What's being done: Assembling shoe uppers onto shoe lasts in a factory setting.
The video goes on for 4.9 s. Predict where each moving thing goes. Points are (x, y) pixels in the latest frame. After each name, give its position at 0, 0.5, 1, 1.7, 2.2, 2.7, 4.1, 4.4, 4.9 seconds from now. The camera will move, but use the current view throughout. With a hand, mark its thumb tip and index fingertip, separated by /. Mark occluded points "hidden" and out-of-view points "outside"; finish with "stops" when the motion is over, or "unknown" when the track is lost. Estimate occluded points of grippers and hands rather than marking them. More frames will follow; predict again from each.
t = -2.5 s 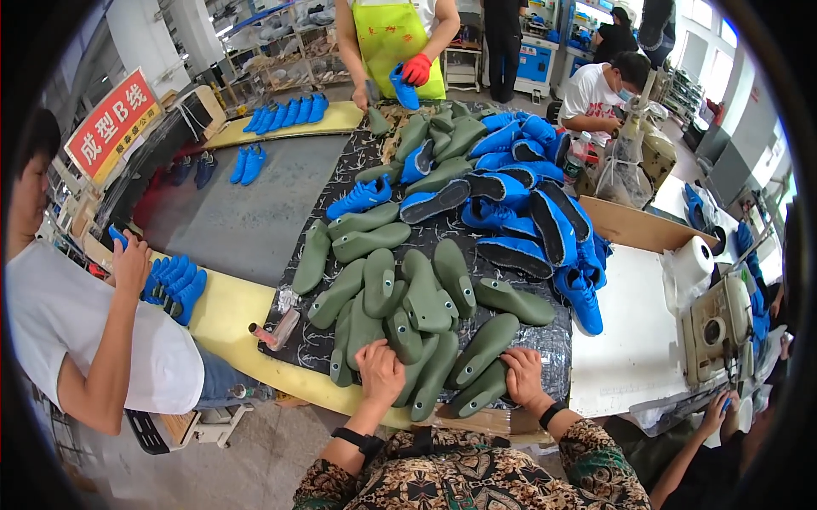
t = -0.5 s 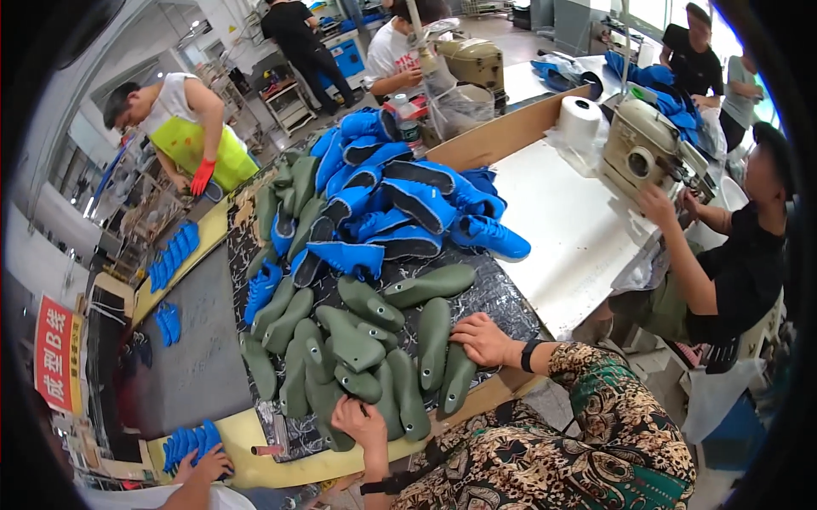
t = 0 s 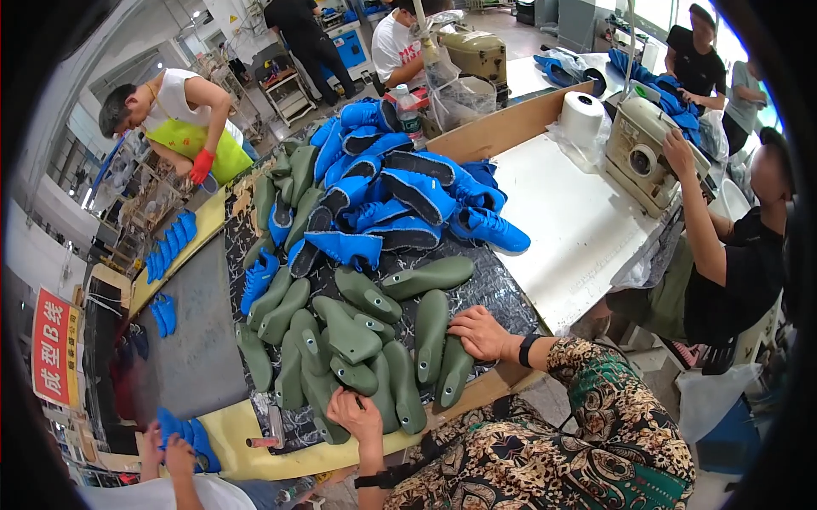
blue shoe upper with dark sole: (492, 229) (484, 226) (399, 285) (286, 306) stops
blue shoe upper with dark sole: (406, 233) (406, 233) (406, 233) (406, 233) (397, 244) (292, 323) (281, 371) stops
blue shoe upper with dark sole: (345, 247) (345, 247) (345, 247) (345, 247) (345, 247) (345, 247) (265, 336) (273, 338) (280, 337)
blue shoe upper with dark sole: (416, 195) (416, 195) (416, 195) (416, 195) (416, 195) (416, 195) (416, 195) (416, 195) (433, 198)
right hand: (464, 340)/(451, 331) (506, 244)/(517, 221) (437, 301)/(437, 274) (349, 296)/(345, 270) (416, 261)/(425, 236) (320, 330)/(325, 303) (291, 356)/(289, 348) (295, 347)/(285, 331) (439, 231)/(446, 209)

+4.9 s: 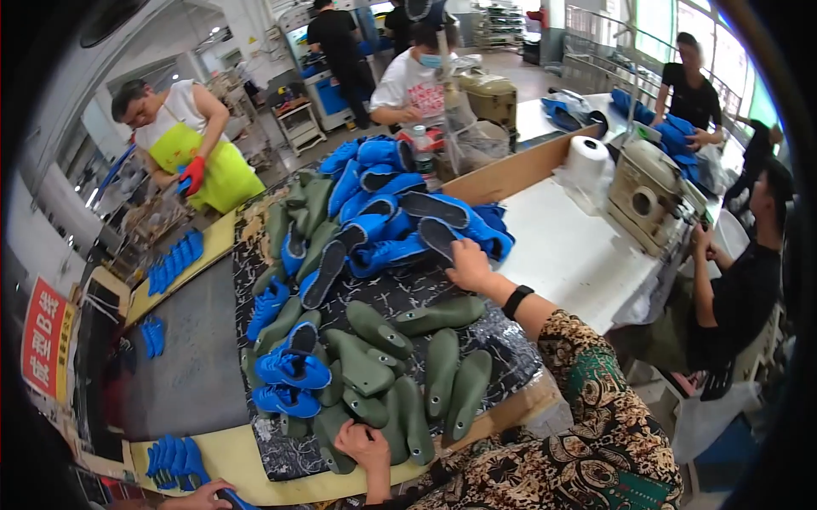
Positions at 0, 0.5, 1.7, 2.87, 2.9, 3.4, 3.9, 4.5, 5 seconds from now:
blue shoe upper with dark sole: (443, 240) (451, 246) (307, 421) (298, 429) (298, 430) (298, 437) (300, 433) (302, 435) (280, 402)
blue shoe upper with dark sole: (443, 210) (443, 210) (443, 210) (440, 216) (439, 216) (422, 232) (439, 252) (425, 254) (425, 254)
blue shoe upper with dark sole: (388, 254) (388, 254) (388, 254) (388, 254) (388, 254) (393, 257) (386, 294) (347, 312) (347, 312)
left hand: (368, 430)/(366, 430) (368, 432)/(367, 434) (348, 445)/(338, 440) (322, 452)/(284, 449) (321, 454)/(284, 452) (315, 449)/(281, 454) (325, 450)/(291, 453) (329, 458)/(296, 456) (347, 475)/(316, 474)
right hand: (447, 271)/(454, 250) (444, 267)/(461, 230) (308, 433)/(289, 397) (485, 256)/(494, 234) (489, 250)/(500, 227) (475, 270)/(462, 248) (448, 304)/(429, 280) (411, 328)/(406, 306) (496, 356)/(497, 334)

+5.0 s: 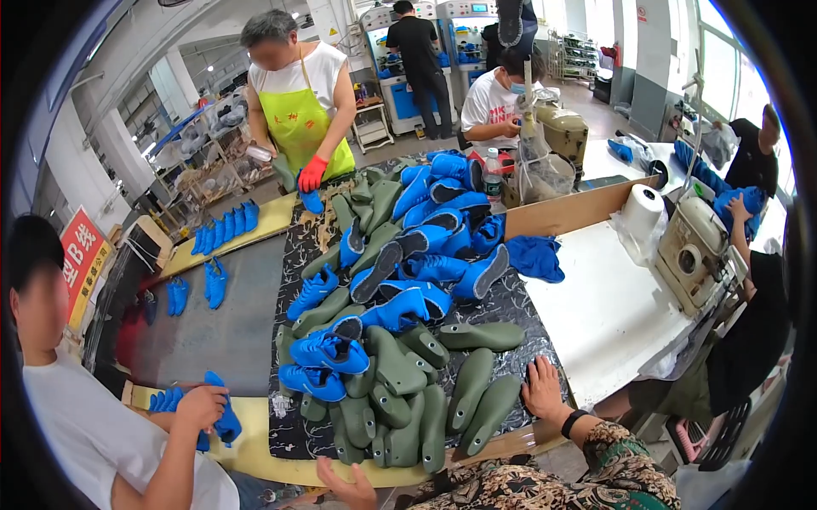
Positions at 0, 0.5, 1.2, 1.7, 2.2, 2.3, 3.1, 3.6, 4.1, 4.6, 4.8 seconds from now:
left hand: (353, 464)/(324, 456) (414, 431)/(402, 412) (416, 424)/(404, 405) (428, 418)/(417, 397) (426, 415)/(414, 394) (424, 416)/(412, 397) (414, 425)/(404, 407) (415, 428)/(406, 409) (411, 430)/(402, 411) stops

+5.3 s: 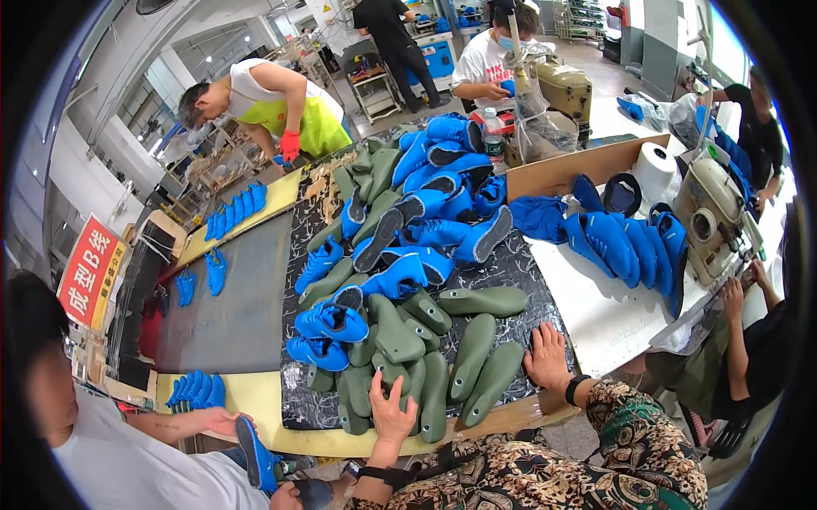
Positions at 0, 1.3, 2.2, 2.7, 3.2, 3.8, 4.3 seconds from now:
left hand: (409, 400)/(400, 379) (423, 386)/(415, 367) (413, 397)/(404, 376) (414, 396)/(406, 377) (423, 392)/(415, 372) (419, 391)/(411, 371) (407, 395)/(397, 377)
right hand: (528, 354)/(536, 330) (537, 329)/(544, 308) (533, 350)/(540, 327) (536, 350)/(541, 327) (548, 344)/(550, 321) (540, 351)/(544, 329) (526, 355)/(534, 333)

